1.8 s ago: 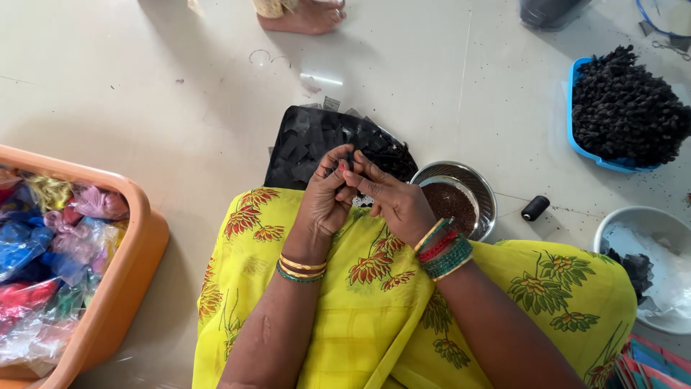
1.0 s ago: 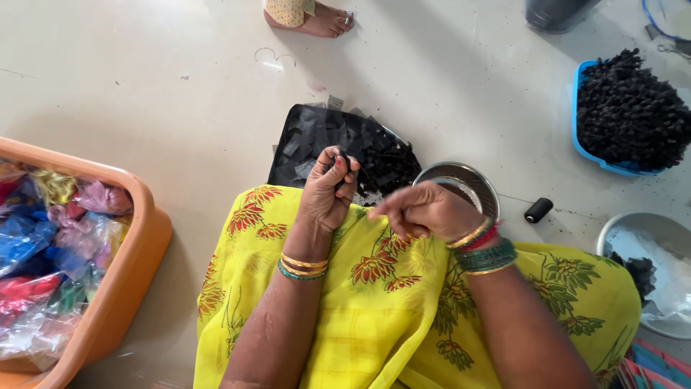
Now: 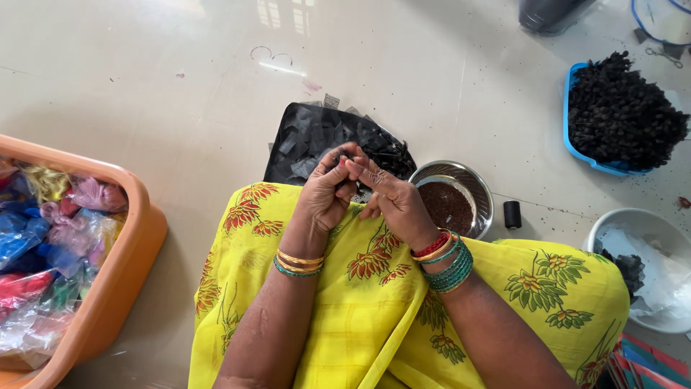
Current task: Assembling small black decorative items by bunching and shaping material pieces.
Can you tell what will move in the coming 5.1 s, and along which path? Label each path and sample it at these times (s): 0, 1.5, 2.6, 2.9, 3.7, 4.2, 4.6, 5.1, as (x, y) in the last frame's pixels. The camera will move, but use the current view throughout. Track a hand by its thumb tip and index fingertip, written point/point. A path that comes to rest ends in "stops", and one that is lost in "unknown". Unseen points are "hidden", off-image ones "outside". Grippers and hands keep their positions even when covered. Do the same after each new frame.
small black decorative bunch: (345, 159) hidden hidden hidden (359, 191) (360, 191) (351, 174) (362, 181)
black bud on thin stem: hidden hidden (366, 190) (379, 169) (373, 189) (374, 191) (393, 177) (387, 174)
left hand: (346, 159)/(351, 148) (370, 248)/(384, 245) (372, 247)/(384, 245) (371, 203)/(368, 195) (368, 193)/(364, 190) (368, 195)/(367, 190) (367, 176)/(363, 176) (378, 182)/(375, 178)
right hand: (378, 195)/(352, 165) (370, 208)/(378, 203) (366, 204)/(363, 196) (382, 167)/(380, 163) (372, 194)/(378, 180) (377, 189)/(379, 167) (399, 179)/(396, 180) (393, 173)/(388, 176)

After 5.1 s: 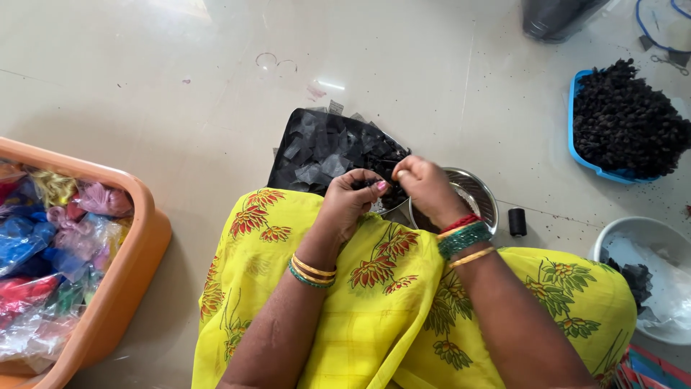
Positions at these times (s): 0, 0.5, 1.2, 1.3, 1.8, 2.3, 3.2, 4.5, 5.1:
small black decorative bunch: (367, 184) (366, 183) (374, 189) (367, 183) (350, 173) (341, 166) (345, 169) (354, 172) (384, 244)
black bud on thin stem: (392, 177) (402, 163) (402, 174) (403, 176) hidden hidden hidden hidden hidden
left hand: (383, 185)/(380, 182) (383, 182)/(377, 184) (393, 193)/(389, 193) (386, 185)/(384, 181) (361, 172)/(351, 166) (345, 164)/(341, 163) (346, 165)/(342, 163) (371, 175)/(370, 172) (379, 253)/(388, 251)
right hand: (399, 176)/(394, 180) (409, 165)/(404, 169) (410, 171)/(409, 169) (414, 175)/(410, 175) (406, 229)/(385, 228) (388, 207)/(358, 168) (410, 230)/(373, 218) (506, 150)/(517, 115) (440, 180)/(432, 170)

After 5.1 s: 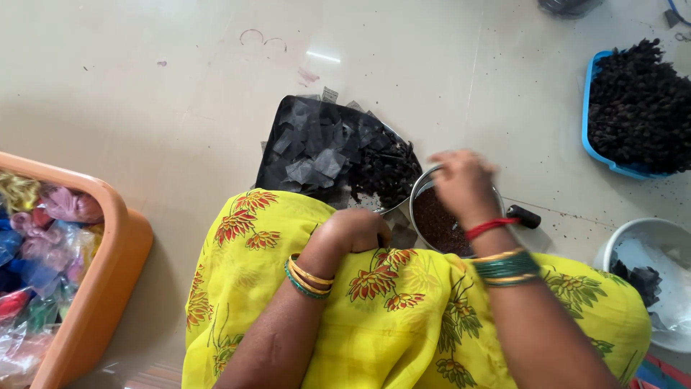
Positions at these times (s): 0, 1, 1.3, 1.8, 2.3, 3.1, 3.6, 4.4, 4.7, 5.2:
small black decorative bunch: (381, 239) (377, 240) (369, 229) (355, 210) (339, 189) (351, 195) (345, 172) (355, 175) (355, 176) (361, 170)
black bud on thin stem: hidden (384, 185) (368, 195) (389, 162) (384, 156) (368, 187) (386, 170) (394, 155) (397, 153) (372, 178)
left hand: (376, 248)/(385, 246) (368, 252)/(383, 246) (369, 252)/(384, 248) (372, 195)/(373, 191) (352, 168)/(351, 167) (366, 190)/(365, 186) (359, 174)/(357, 173) (374, 174)/(372, 173) (374, 174)/(370, 176) (364, 168)/(365, 165)
right hand: (439, 172)/(431, 162) (392, 191)/(386, 189) (379, 198)/(369, 203) (396, 164)/(391, 152) (402, 156)/(394, 157) (372, 186)/(374, 183) (395, 174)/(392, 177) (405, 157)/(398, 161) (406, 155)/(399, 159) (370, 188)/(367, 191)

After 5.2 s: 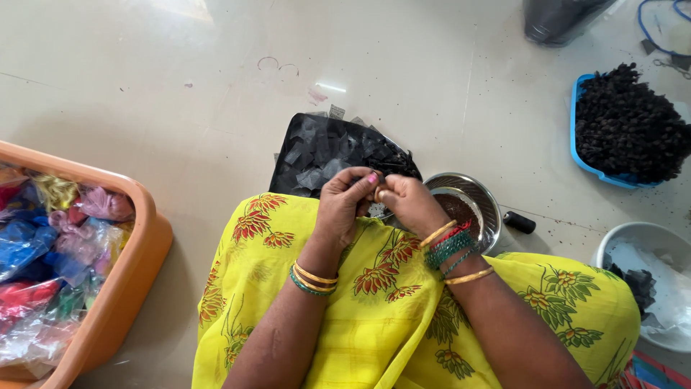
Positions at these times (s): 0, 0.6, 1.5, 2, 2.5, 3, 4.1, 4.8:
small black decorative bunch: (369, 179) (364, 180) (347, 173) (344, 171) (351, 177) (347, 172) (375, 209) (367, 205)
left hand: (372, 177)/(373, 175) (374, 183)/(371, 173) (351, 170)/(348, 162) (347, 168)/(345, 162) (359, 178)/(350, 172) (351, 173)/(347, 164) (381, 217)/(383, 212) (382, 252)/(387, 248)
right hand: (377, 197)/(374, 199) (434, 163)/(422, 158) (392, 207)/(361, 173) (461, 164)/(476, 108) (401, 197)/(412, 131) (390, 214)/(356, 176) (547, 208)/(538, 202) (409, 188)/(405, 189)

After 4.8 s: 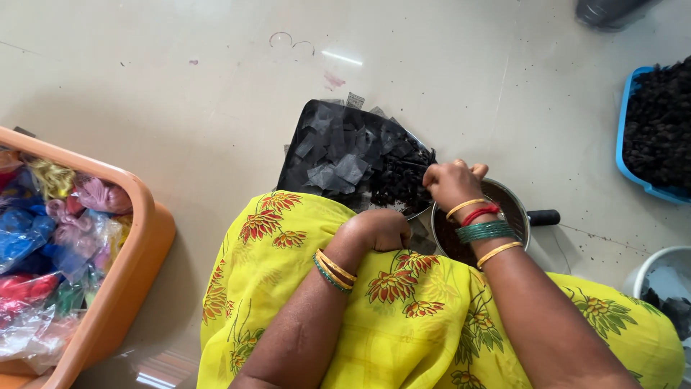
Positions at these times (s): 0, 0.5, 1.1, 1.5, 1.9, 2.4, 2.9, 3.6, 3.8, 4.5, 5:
small black decorative bunch: (387, 204) (381, 201) (382, 197) (385, 201) (379, 182) (392, 184) (390, 181) (397, 190) (396, 191) (379, 183) (372, 175)
black bud on thin stem: (424, 173) (426, 175) (402, 193) (406, 197) (421, 188) (407, 187) (429, 168) (415, 186) (423, 178) hidden hidden
left hand: (400, 252)/(405, 247) (394, 193)/(392, 193) (397, 191)/(396, 189) (400, 199)/(399, 192) (395, 184)/(393, 182) (401, 184)/(402, 182) (405, 180)/(406, 178) (410, 193)/(407, 188) (411, 193)/(412, 189) (390, 181)/(380, 177) (377, 170)/(374, 169)
right hand: (431, 185)/(426, 186) (440, 178)/(433, 172) (412, 198)/(409, 195) (411, 193)/(415, 179) (428, 190)/(426, 193) (401, 192)/(398, 195) (433, 172)/(432, 175) (414, 181)/(413, 183) (428, 179)/(429, 178) (432, 224)/(410, 194) (415, 219)/(393, 169)

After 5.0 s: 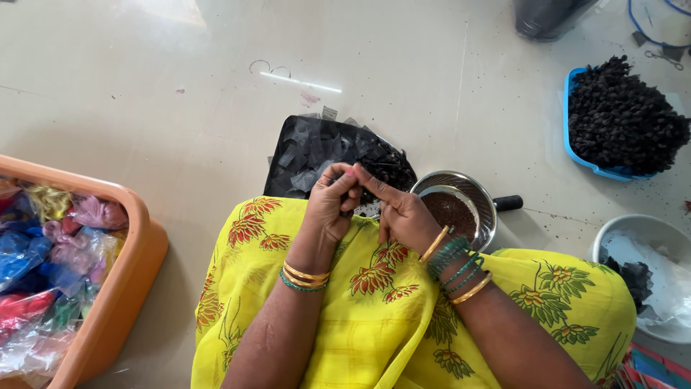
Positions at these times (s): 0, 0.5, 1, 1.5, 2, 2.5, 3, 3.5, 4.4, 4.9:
small black decorative bunch: (345, 176) (341, 171) (346, 177) (350, 176) (344, 182) (357, 187) (389, 239) (388, 237) (356, 212) (355, 215)
black bud on thin stem: hidden hidden hidden hidden hidden hidden (396, 194) (390, 177) (380, 198) (382, 198)
left hand: (351, 172)/(349, 171) (341, 165)/(342, 160) (350, 172)/(345, 170) (355, 173)/(356, 172) (348, 174)/(348, 169) (372, 185)/(369, 185) (391, 255)/(394, 244) (393, 255)/(393, 244) (375, 198)/(372, 194) (376, 200)/(373, 195)
right hand: (388, 215)/(363, 168) (464, 162)/(470, 119) (413, 197)/(406, 135) (382, 217)/(366, 154) (395, 211)/(375, 162) (525, 186)/(502, 169) (398, 200)/(400, 198) (398, 181)/(395, 180) (392, 195)/(385, 194) (386, 193)/(387, 176)

